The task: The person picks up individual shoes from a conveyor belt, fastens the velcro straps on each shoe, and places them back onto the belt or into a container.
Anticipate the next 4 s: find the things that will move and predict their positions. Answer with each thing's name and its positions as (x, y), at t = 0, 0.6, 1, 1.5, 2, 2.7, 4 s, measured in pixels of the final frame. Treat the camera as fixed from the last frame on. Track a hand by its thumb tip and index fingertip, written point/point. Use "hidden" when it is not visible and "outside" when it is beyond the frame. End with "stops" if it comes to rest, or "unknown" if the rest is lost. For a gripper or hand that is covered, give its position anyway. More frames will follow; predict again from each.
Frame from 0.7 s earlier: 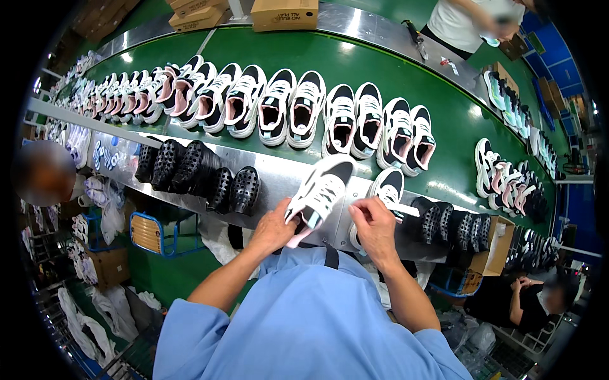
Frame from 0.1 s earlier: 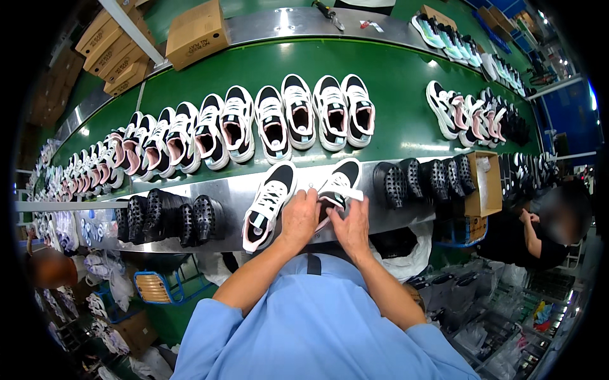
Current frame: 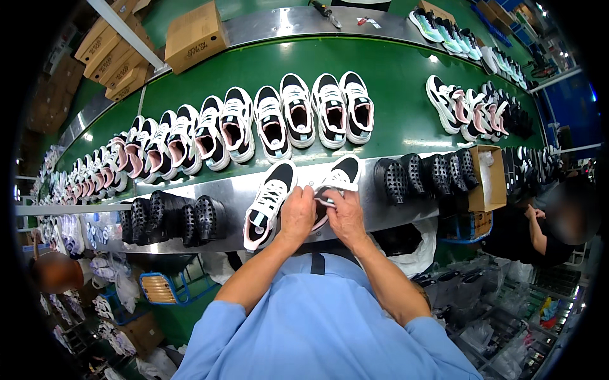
white and black sneaker with velcro strap: (335, 187) (339, 189) (334, 190) (328, 189) (328, 194) (328, 192) (317, 193)
left hand: (312, 201)/(309, 196) (317, 214)/(325, 203) (320, 220)/(325, 212) (320, 215)/(309, 217) (310, 207)/(309, 216) (313, 218)/(309, 214) (302, 210)/(297, 218)
right hand: (329, 206)/(332, 192) (323, 219)/(331, 222) (323, 218)/(331, 221) (330, 214)/(329, 215) (329, 204)/(329, 213) (337, 219)/(345, 218) (314, 211)/(317, 212)

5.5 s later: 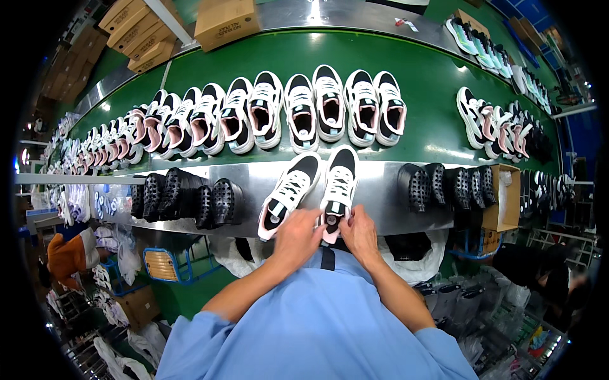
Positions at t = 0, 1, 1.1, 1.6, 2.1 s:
white and black sneaker with pink lining: (289, 193) (311, 188) (313, 186) (323, 191) (374, 169)
white and black sneaker with velcro strap: (338, 191) (343, 184) (343, 184) (355, 187) (419, 174)
left hand: (317, 227)/(315, 216) (308, 218)/(298, 208) (306, 218)/(299, 206) (311, 220)/(312, 196) (277, 216)/(282, 207)
right hand: (343, 219)/(352, 215) (316, 216)/(313, 206) (310, 214)/(306, 201) (326, 228)/(346, 222) (399, 222)/(405, 206)

